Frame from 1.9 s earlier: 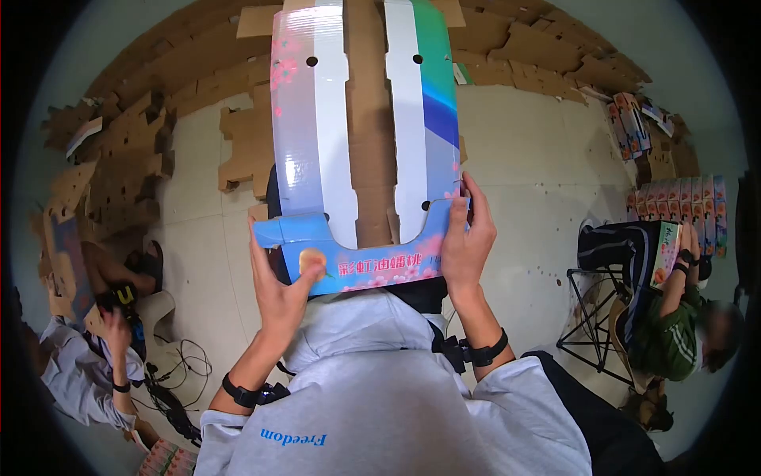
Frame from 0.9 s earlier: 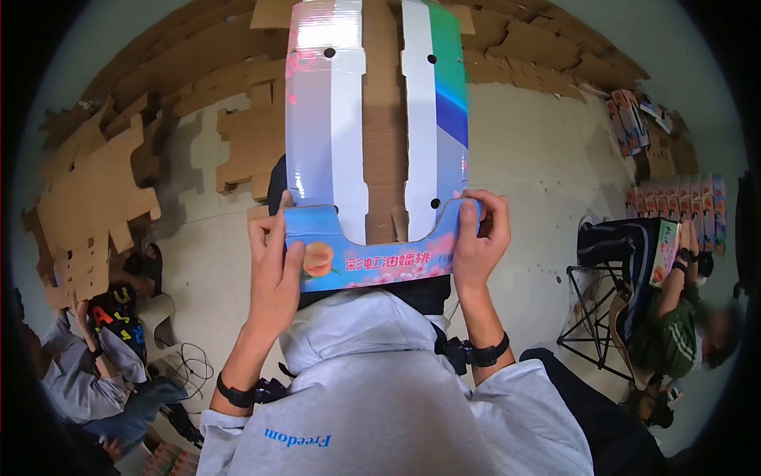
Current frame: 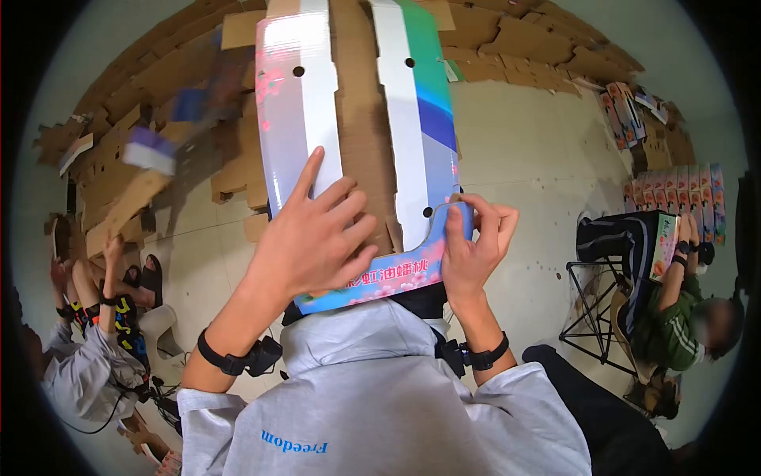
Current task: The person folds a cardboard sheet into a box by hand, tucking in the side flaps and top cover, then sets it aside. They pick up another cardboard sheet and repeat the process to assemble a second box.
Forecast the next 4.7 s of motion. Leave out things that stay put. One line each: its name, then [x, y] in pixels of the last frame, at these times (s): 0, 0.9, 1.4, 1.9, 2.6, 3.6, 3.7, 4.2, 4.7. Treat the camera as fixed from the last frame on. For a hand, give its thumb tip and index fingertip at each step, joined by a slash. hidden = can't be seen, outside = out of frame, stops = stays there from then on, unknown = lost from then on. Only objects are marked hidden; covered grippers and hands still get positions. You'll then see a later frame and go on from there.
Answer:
colorful printed cardboard fruit box: [361, 155] [307, 194] [310, 198] [312, 196] [316, 206] [316, 221] [313, 226] [311, 223] [299, 232]
left hand: [371, 247]/[353, 230] [372, 244]/[395, 215] [362, 217]/[383, 178] [363, 215]/[385, 176] [361, 215]/[381, 178] [343, 228]/[381, 184] [338, 234]/[376, 190] [330, 236]/[376, 190] [286, 235]/[291, 199]
right hand: [447, 207]/[462, 198] [441, 212]/[474, 198] [450, 216]/[474, 193] [437, 216]/[461, 190] [366, 321]/[357, 296] [347, 340]/[355, 334] [347, 342]/[352, 335] [340, 337]/[340, 271] [387, 223]/[395, 184]

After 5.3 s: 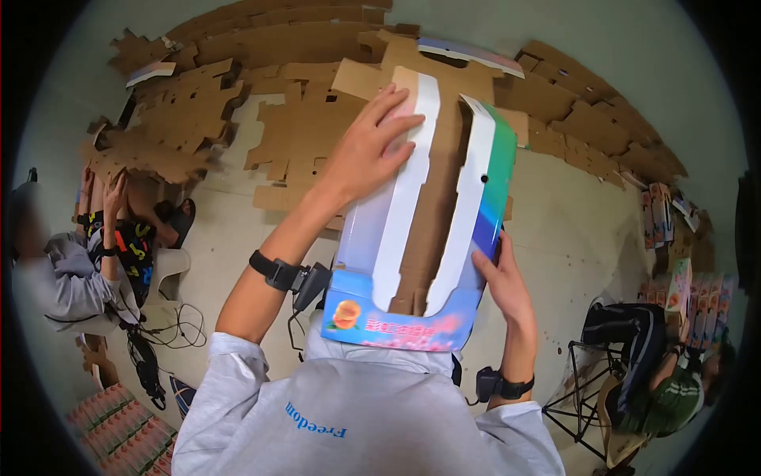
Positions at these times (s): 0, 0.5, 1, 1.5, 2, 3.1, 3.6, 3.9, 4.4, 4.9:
colorful printed cardboard fruit box: [426, 208] [450, 224] [459, 230] [446, 230] [462, 222] [466, 243] [461, 241] [457, 245] [463, 241] [478, 241]
left hand: [403, 145]/[420, 120] [430, 183]/[439, 154] [458, 153]/[453, 129] [381, 114]/[392, 119] [409, 80]/[418, 77] [431, 109]/[441, 111] [433, 110]/[445, 108] [440, 112]/[447, 108] [445, 131]/[454, 115] [451, 216]/[475, 159]
right hand: [475, 252]/[490, 223] [482, 159]/[503, 127] [498, 159]/[506, 155] [527, 158]/[513, 156] [549, 141]/[544, 151] [556, 167]/[551, 162] [540, 163]/[538, 160] [536, 165]/[541, 167] [537, 168]/[543, 170] [488, 232]/[532, 195]

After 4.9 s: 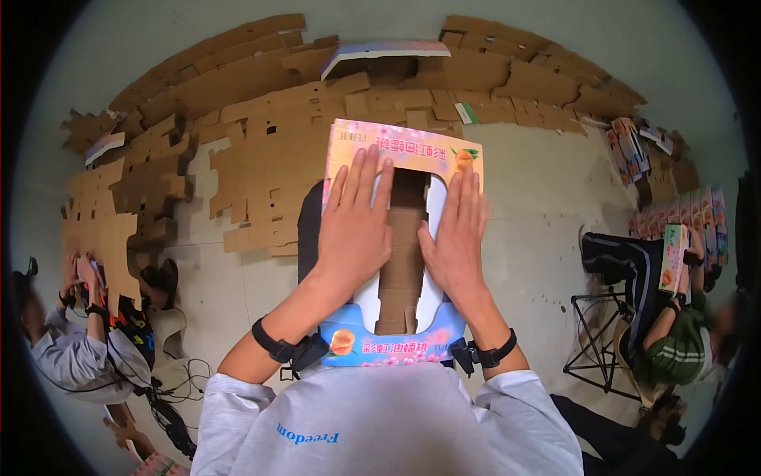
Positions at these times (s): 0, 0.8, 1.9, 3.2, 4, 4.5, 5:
colorful printed cardboard fruit box: [402, 242] [396, 244] [490, 263] [612, 193] stops
cardboard box sheet with colorful print: [291, 178] [291, 178] [291, 178] [291, 178] [304, 154] [334, 225] [362, 266]
left hand: [381, 221]/[387, 161] [367, 260]/[357, 205] [342, 250]/[345, 242] [340, 251]/[342, 247] [308, 232]/[277, 197] [259, 314]/[265, 298] [238, 371]/[240, 363]
right hand: [428, 224]/[461, 176] [429, 254]/[462, 207] [525, 278]/[508, 272] [396, 213]/[389, 215] [403, 211]/[394, 222] [491, 225]/[490, 210] [508, 200]/[487, 188]

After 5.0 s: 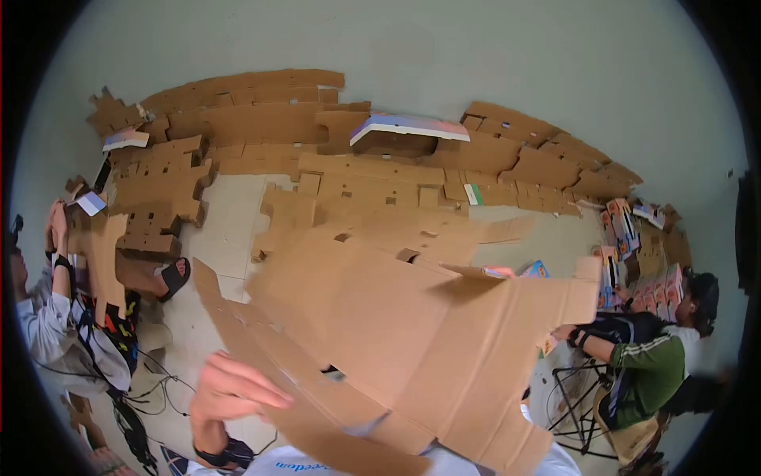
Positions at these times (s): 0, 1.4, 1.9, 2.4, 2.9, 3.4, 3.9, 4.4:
cardboard box sheet with colorful print: [392, 327] [385, 268] [384, 261] [384, 261] [393, 258] [422, 257] [404, 272] [389, 268]
left hand: [275, 406]/[281, 399] [294, 367]/[292, 332] [347, 346]/[362, 329] [340, 342]/[357, 328] [352, 334]/[375, 323] [379, 328]/[403, 311] [360, 349]/[369, 314] [239, 333]/[250, 322]
right hand: [513, 281]/[496, 270] [469, 328]/[443, 340] [470, 330]/[465, 320] [488, 330]/[506, 299] [421, 347]/[434, 338] [463, 323]/[493, 290] [460, 329]/[474, 295] [449, 321]/[465, 289]

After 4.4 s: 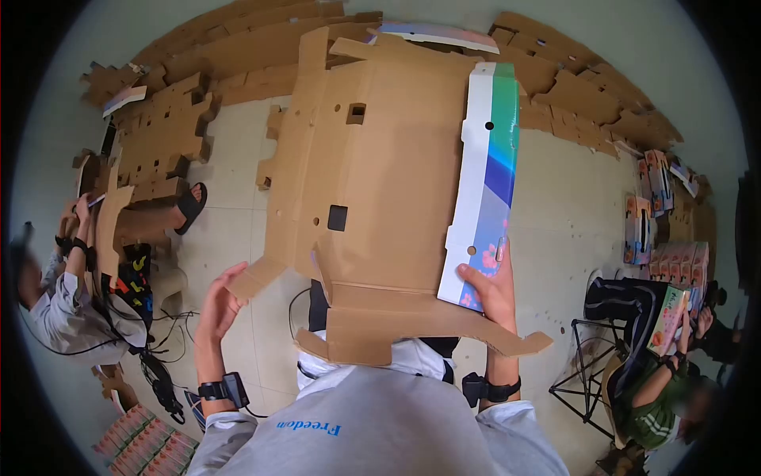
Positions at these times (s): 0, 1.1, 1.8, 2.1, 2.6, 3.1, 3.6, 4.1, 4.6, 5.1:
cardboard box sheet with colorful print: [395, 196] [402, 195] [421, 204] [424, 205] [428, 196] [444, 200] [437, 203] [445, 197] stops
left hand: [230, 278]/[244, 262] [340, 311]/[348, 301] [336, 319]/[377, 300] [335, 348]/[385, 323] [367, 297]/[328, 248] [368, 277]/[343, 222] [348, 286]/[343, 241] [342, 245]/[347, 214] [350, 272]/[353, 227] [347, 246]/[348, 214]
right hand: [461, 269]/[485, 229] [458, 271]/[486, 220] [468, 263]/[483, 233] [469, 263]/[482, 231] [486, 256]/[484, 238] [519, 277]/[517, 254] [503, 281]/[502, 249] [498, 260]/[509, 242] [495, 262]/[497, 248] [496, 260]/[496, 247]

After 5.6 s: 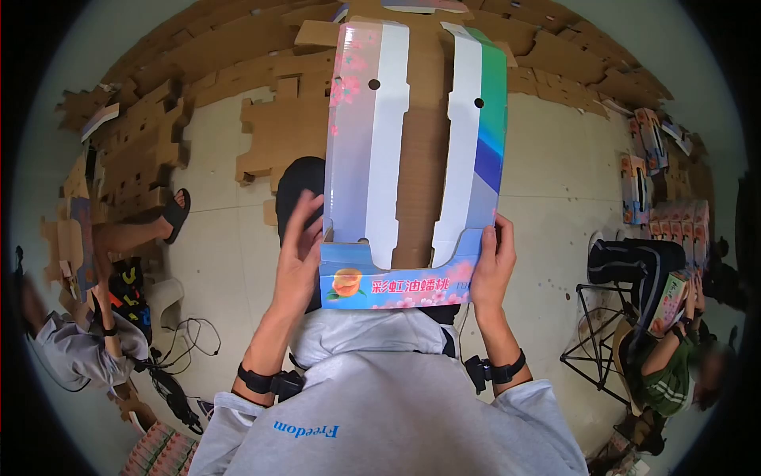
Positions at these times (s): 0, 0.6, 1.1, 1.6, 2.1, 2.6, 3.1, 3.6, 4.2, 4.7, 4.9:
cardboard box sheet with colorful print: [416, 164] [413, 168] [414, 169] [415, 167] [417, 168] [421, 165] [404, 226] [407, 224] [411, 219] [410, 222] [407, 244]
left hand: [323, 240]/[325, 203] [319, 235]/[314, 194] [345, 283]/[338, 231] [348, 272]/[322, 216] [330, 251]/[319, 223] [327, 220]/[315, 209] [316, 301]/[310, 276] [396, 112]/[378, 84] [279, 112]/[283, 110] [316, 72]/[322, 52] [298, 92]/[311, 89]
right hand: [487, 227]/[487, 213] [488, 230]/[487, 216] [487, 231]/[486, 216] [487, 231]/[486, 218] [486, 231]/[487, 217] [489, 228]/[486, 216] [482, 283]/[483, 284] [435, 131]/[449, 96] [518, 129]/[507, 128] [511, 88]/[492, 83] [513, 99]/[492, 97]

